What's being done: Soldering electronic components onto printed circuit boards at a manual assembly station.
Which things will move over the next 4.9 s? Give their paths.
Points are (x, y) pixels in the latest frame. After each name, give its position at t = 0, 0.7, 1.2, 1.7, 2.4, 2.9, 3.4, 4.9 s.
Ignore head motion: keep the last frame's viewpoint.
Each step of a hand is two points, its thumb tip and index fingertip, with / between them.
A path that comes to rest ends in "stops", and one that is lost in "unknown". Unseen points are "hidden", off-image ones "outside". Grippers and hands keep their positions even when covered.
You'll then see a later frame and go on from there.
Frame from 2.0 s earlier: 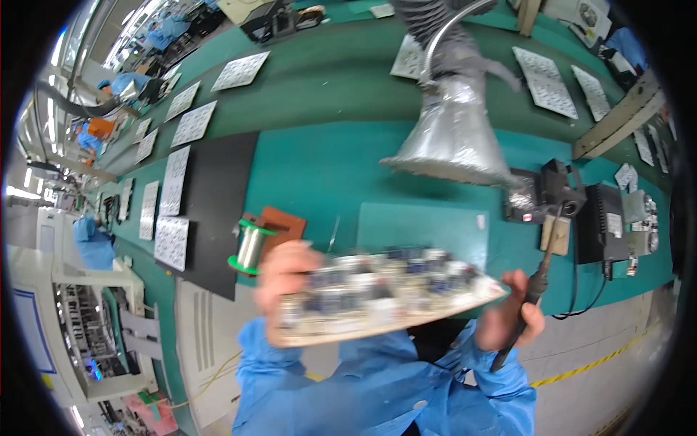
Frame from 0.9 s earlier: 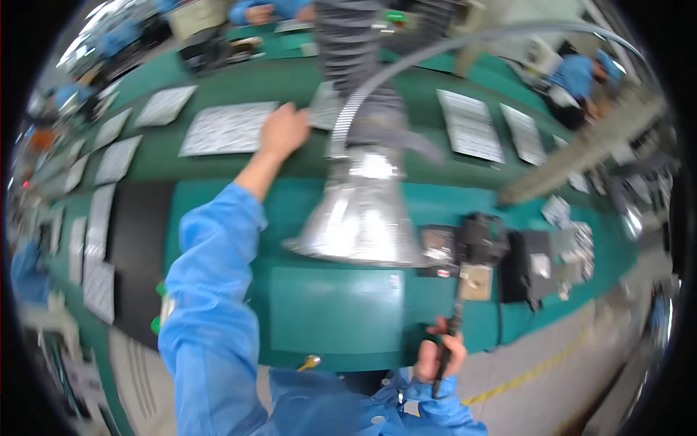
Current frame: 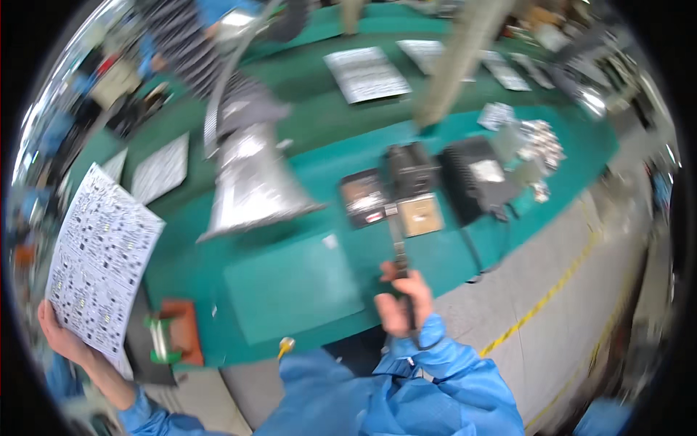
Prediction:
white circuit board panel: (100, 262) (289, 317) (301, 293) (294, 293) stops
soldering iron with black handle: (402, 272) (356, 304) (354, 291) (318, 339) (299, 350) (299, 328) (283, 326) (282, 311)
thin silver solder wire: (174, 332) (174, 332) (169, 346) (189, 353) (192, 356) (178, 345) (179, 342) (164, 328)
left hand: (43, 304)/(46, 295) (243, 311)/(241, 303) (233, 331)/(232, 326) (260, 353)/(256, 355) (266, 350)/(260, 352) (251, 328)/(247, 325) (252, 325)/(247, 324) (239, 303)/(236, 305)
right hand: (377, 299)/(395, 281) (347, 344)/(349, 316) (341, 325)/(347, 305) (319, 354)/(321, 347) (302, 365)/(295, 358) (302, 343)/(298, 334) (288, 338)/(278, 333) (287, 323)/(276, 318)

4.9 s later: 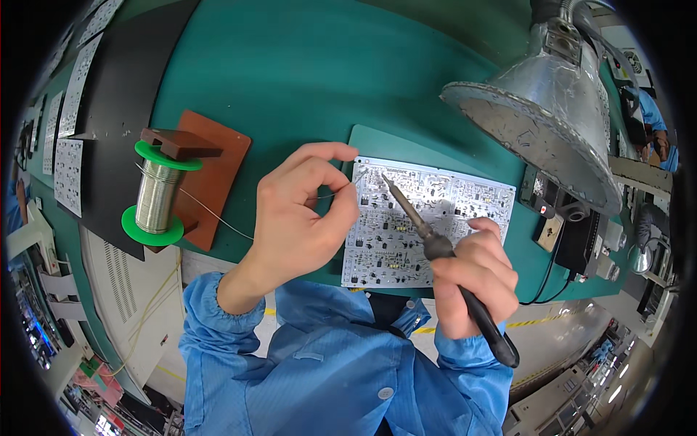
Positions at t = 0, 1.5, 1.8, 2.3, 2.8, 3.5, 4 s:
soldering iron with black handle: (444, 258) (525, 265) (498, 260) (508, 294) (472, 306) (493, 294) (490, 273)
thin silver solder wire: (225, 222) (231, 243) (225, 236) (284, 246) (280, 236) (282, 224) (284, 205)
left hand: (347, 191)/(343, 194) (331, 232)/(331, 230) (319, 226)/(317, 221) (397, 269)/(413, 267) (399, 261)/(413, 261) (400, 249)/(414, 245) (409, 224)/(421, 221)
right hand: (431, 273)/(435, 266) (510, 264)/(532, 244) (467, 270)/(500, 253) (504, 324)/(515, 292) (465, 320)/(469, 311) (484, 308)/(491, 295) (481, 284)/(486, 273)

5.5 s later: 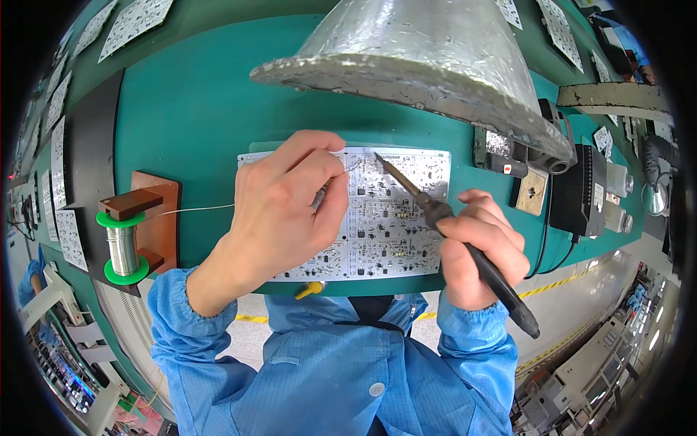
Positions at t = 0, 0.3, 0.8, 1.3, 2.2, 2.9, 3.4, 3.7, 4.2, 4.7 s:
white circuit board panel: (347, 214) (347, 214) (347, 214) (347, 214) (347, 214) (331, 222) (324, 219) stops
soldering iron with black handle: (446, 226) (486, 249) (432, 224) (522, 237) (509, 227) (452, 266) (480, 283) (471, 312) (465, 315) (466, 315)
thin silver solder wire: (202, 208) (200, 208) (199, 208) (201, 210) (191, 251) (226, 274) stops
left hand: (332, 178)/(333, 176) (334, 176)/(336, 176) (334, 174)/(333, 172) (348, 184)/(350, 181) (295, 263)/(301, 257) (383, 347)/(389, 278) (374, 276)/(365, 232) (375, 279)/(369, 236) stops
right hand: (436, 239)/(443, 223) (482, 265)/(486, 247) (421, 236)/(428, 215) (509, 253)/(521, 228) (490, 240)/(511, 208) (391, 292)/(447, 277) (467, 346)/(478, 292) (474, 333)/(472, 313) (462, 327)/(464, 318) (464, 325)/(465, 316)

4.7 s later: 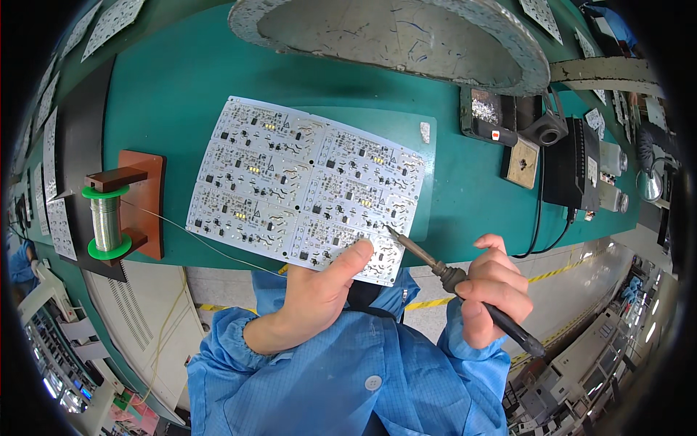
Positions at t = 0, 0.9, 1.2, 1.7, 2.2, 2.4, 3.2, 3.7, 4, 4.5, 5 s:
white circuit board panel: (308, 187) (309, 188) (309, 187) (310, 187) (311, 183) (312, 171) stops
soldering iron with black handle: (461, 286) (465, 284) (467, 280) (465, 274) (415, 244) (431, 219) (468, 254) (464, 253) (468, 248) (469, 243) (470, 241)
thin silver solder wire: (207, 245) (207, 245) (207, 245) (207, 245) (207, 245) (207, 245) (189, 220) (193, 208) (192, 210) (190, 203) (188, 203)
left hand: (364, 248)/(356, 206) (366, 245)/(359, 209) (368, 246)/(359, 207) (368, 247)/(358, 205) (364, 243)/(361, 200) (364, 336)/(376, 309) (342, 251)/(354, 244) (348, 234)/(357, 227) (347, 229)/(358, 219) (347, 221)/(357, 212) (344, 219)/(357, 212)
right hand: (459, 296)/(460, 287) (468, 298)/(468, 285) (474, 296)/(470, 281) (471, 290)/(467, 275) (375, 282)/(403, 261) (392, 255)/(428, 228) (469, 276)/(470, 255) (465, 266)/(465, 255) (468, 261)/(469, 249) (473, 258)/(472, 242) (475, 256)/(473, 240)

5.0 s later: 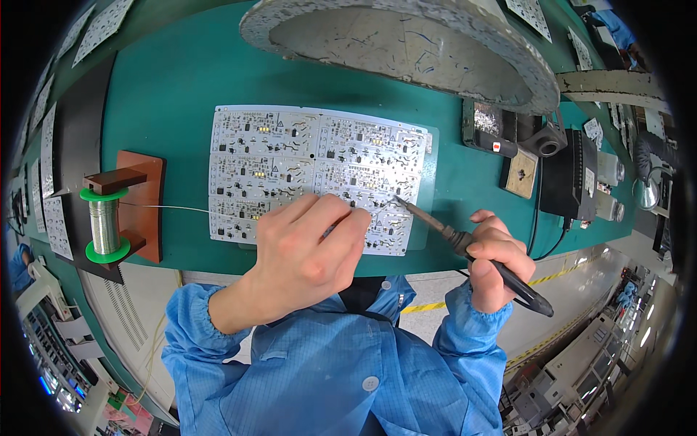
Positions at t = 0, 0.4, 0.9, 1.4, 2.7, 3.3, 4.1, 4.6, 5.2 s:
white circuit board panel: (317, 178) (317, 178) (317, 178) (317, 178) (326, 184) (328, 266) (339, 299) (323, 278) (342, 277)
soldering iron with black handle: (469, 250) (467, 249) (512, 203) (501, 192) (480, 180) (500, 211) (488, 259) (478, 257) (500, 243)
thin silver solder wire: (191, 208) (182, 220) (141, 251) (138, 258) (185, 174) stops
left hand: (345, 227)/(359, 220) (330, 221)/(342, 209) (198, 187)/(199, 188) (200, 186)/(206, 165) (238, 196)/(233, 187) (210, 267)/(177, 257) (221, 265)/(189, 246) (200, 230)/(179, 203) (235, 235)/(197, 189)
right hand: (474, 264)/(472, 248) (469, 264)/(469, 248) (495, 215)/(519, 184) (492, 196)/(508, 168) (438, 197)/(480, 165) (427, 234)/(505, 210) (439, 290)/(460, 272) (406, 290)/(442, 278) (446, 269)/(468, 255)

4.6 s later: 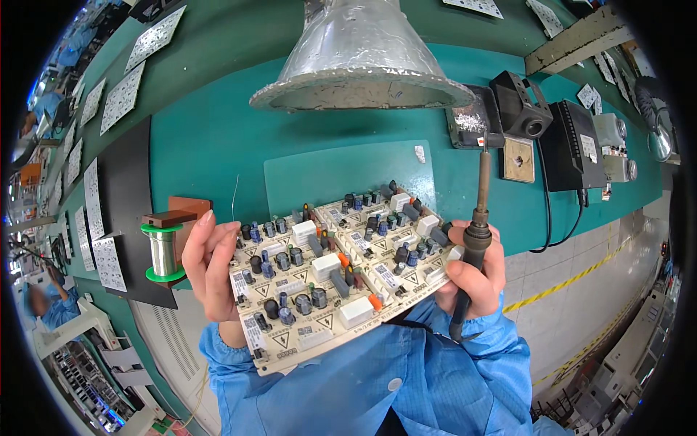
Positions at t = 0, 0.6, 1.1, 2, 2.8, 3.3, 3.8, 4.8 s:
white circuit board panel: (340, 272) (348, 270) (368, 275) (349, 260) (279, 302) (190, 34) (187, 41) (182, 55)
soldering iron with black handle: (476, 242) (493, 225) (499, 225) (495, 222) (503, 247) (488, 222) (483, 214) (491, 211)
left hand: (245, 247)/(227, 226) (270, 244)/(240, 212) (301, 246)/(263, 222) (292, 244)/(253, 216) (226, 327)/(192, 323) (170, 33)/(140, 44) unknown
right hand: (418, 282)/(444, 264) (449, 258)/(466, 242) (472, 257)/(484, 234) (470, 254)/(481, 232) (442, 295)/(483, 266) (459, 250)/(477, 225) (454, 243)/(474, 217) (469, 231)/(486, 206)

